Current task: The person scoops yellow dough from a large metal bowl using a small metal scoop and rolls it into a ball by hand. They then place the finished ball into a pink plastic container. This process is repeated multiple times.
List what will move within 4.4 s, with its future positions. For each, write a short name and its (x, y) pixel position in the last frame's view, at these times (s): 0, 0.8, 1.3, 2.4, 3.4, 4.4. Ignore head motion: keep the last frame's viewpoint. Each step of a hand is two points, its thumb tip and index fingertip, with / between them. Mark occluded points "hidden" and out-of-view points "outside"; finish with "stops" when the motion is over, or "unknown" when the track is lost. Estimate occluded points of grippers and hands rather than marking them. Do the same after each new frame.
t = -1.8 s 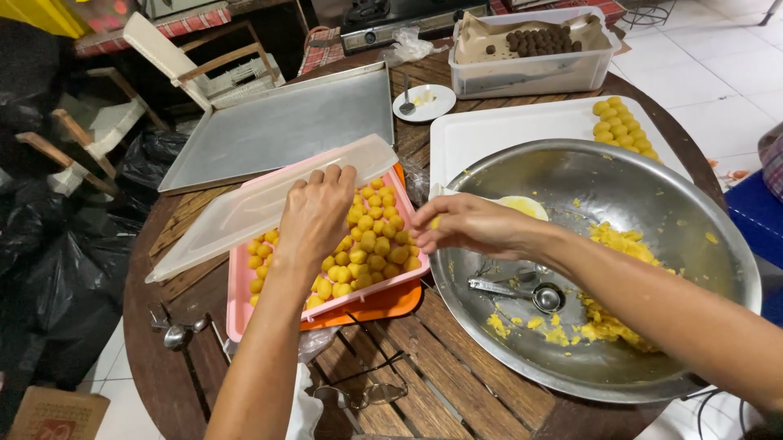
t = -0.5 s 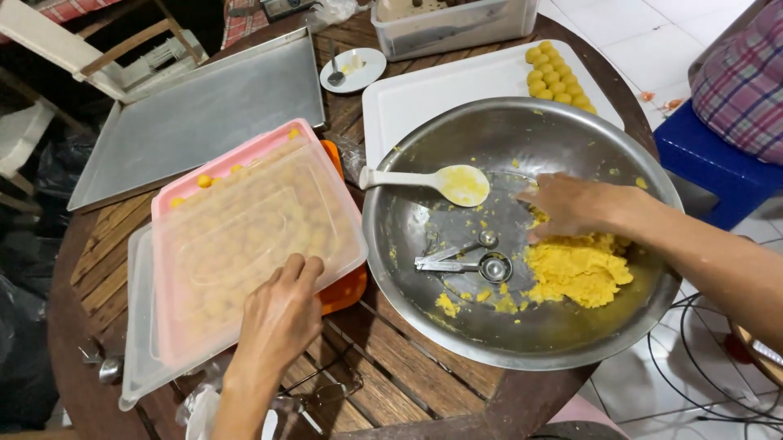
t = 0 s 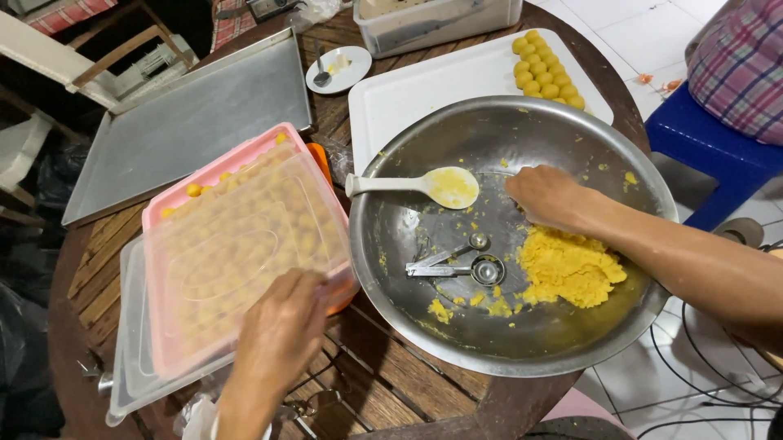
small metal scoop: (466, 248) (477, 239) (476, 236) (456, 205) (463, 212) (432, 176)
small lump of yellow dough: hidden (505, 178) (505, 183) (465, 194) (481, 196) (428, 159)
left hand: (318, 298)/(324, 287) (442, 281)/(454, 262) (446, 282)/(456, 272) (438, 224)/(441, 225) (462, 224)/(464, 223) (414, 196)/(421, 195)
right hand: (536, 190)/(532, 202) (506, 192)/(494, 181) (506, 176)/(483, 181) (459, 156)/(437, 159) (447, 191)/(451, 205) (454, 315)/(443, 308)

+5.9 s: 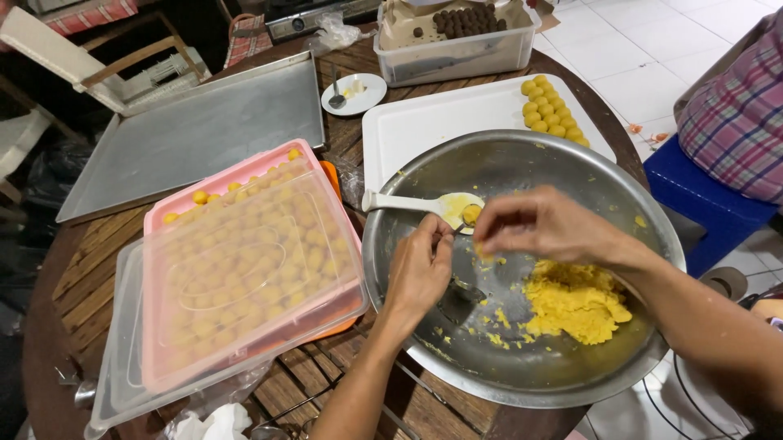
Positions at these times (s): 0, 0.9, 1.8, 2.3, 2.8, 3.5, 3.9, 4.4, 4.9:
small metal scoop: (460, 227) (471, 242) (471, 238) (471, 239) (470, 233) (475, 236) (459, 226) stops
small lump of yellow dough: (472, 214) (492, 232) (484, 226) (485, 226) (485, 225) (492, 221) (472, 214) stops
left hand: (449, 242)/(454, 245) (464, 250)/(466, 258) (461, 251)/(468, 252) (462, 251)/(467, 252) (458, 246)/(467, 246) (461, 244)/(470, 246) (446, 239)/(454, 242) stops
right hand: (488, 252)/(475, 245) (474, 251)/(477, 246) (469, 226)/(460, 228) (469, 221)/(474, 239) (478, 202)/(454, 225) (488, 177)/(460, 217) (483, 213)/(473, 198) (500, 201)/(493, 194) (463, 244)/(451, 193)

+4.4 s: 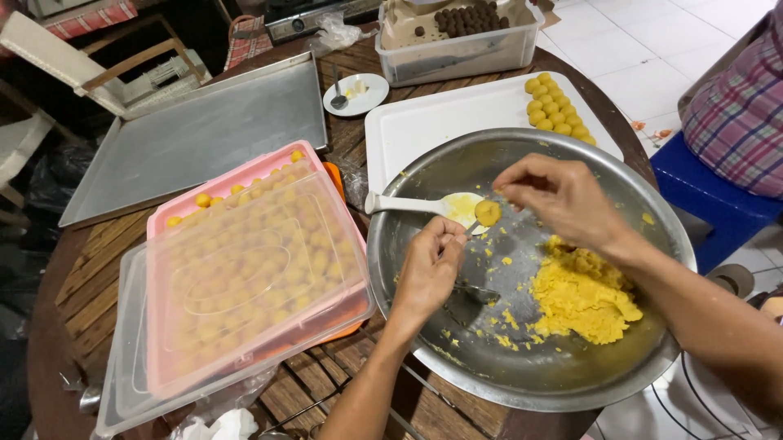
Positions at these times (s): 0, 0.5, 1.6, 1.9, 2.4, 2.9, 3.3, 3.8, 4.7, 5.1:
small metal scoop: (473, 226) (471, 227) (494, 243) (493, 242) (487, 239) (478, 238) (472, 240) (487, 247) (484, 245) (482, 236)
small lump of yellow dough: (487, 213) (486, 212) (513, 232) (511, 233) (508, 232) hidden hidden hidden hidden (498, 229)
left hand: (461, 238)/(468, 242) (457, 237)/(467, 241) (487, 256)/(489, 255) (486, 249)/(490, 249) (480, 247)/(488, 247) (473, 246)/(479, 249) (459, 238)/(466, 241) (474, 254)/(480, 254) (474, 247)/(480, 249) (470, 249)/(475, 246)
right hand: (509, 198)/(502, 191) (472, 241)/(459, 190) (487, 183)/(471, 235) (477, 188)/(480, 242) (479, 191)/(477, 240) (475, 221)/(475, 230) (471, 246)/(449, 225) (477, 248)/(462, 205) (483, 243)/(486, 239) (484, 267)/(454, 230)

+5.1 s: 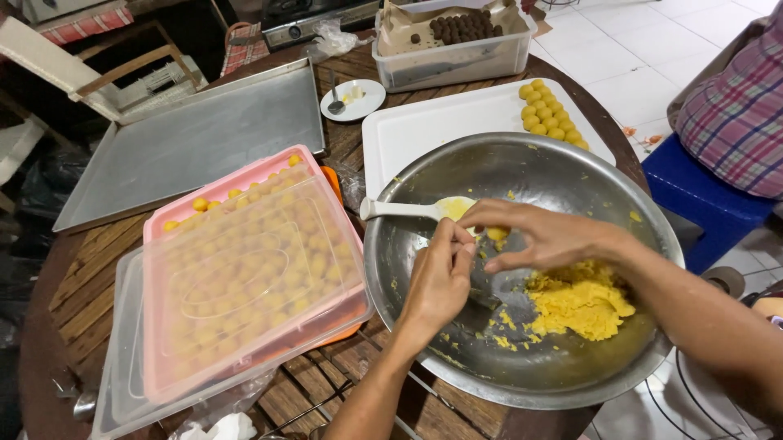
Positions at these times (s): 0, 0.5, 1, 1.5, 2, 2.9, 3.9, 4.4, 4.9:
small metal scoop: (481, 240) (476, 241) (483, 239) (491, 239) (490, 234) (490, 228) (490, 240) (476, 234) (504, 264)
small lump of yellow dough: (497, 232) (500, 228) (504, 224) (508, 225) (510, 219) (512, 212) (509, 231) hidden hidden
left hand: (470, 252)/(474, 249) (467, 242)/(470, 240) (473, 246)/(477, 242) (477, 246)/(482, 243) (477, 241)/(483, 236) (483, 242)/(489, 239) (480, 247)/(485, 245) (461, 242)/(467, 243) (495, 283)/(496, 274)
right hand: (483, 270)/(454, 233) (477, 223)/(485, 238) (468, 220)/(466, 234) (488, 182)/(467, 229) (494, 172)/(464, 225) (479, 207)/(484, 230) (504, 239)/(484, 240) (495, 224)/(482, 215) (512, 191)/(494, 187)

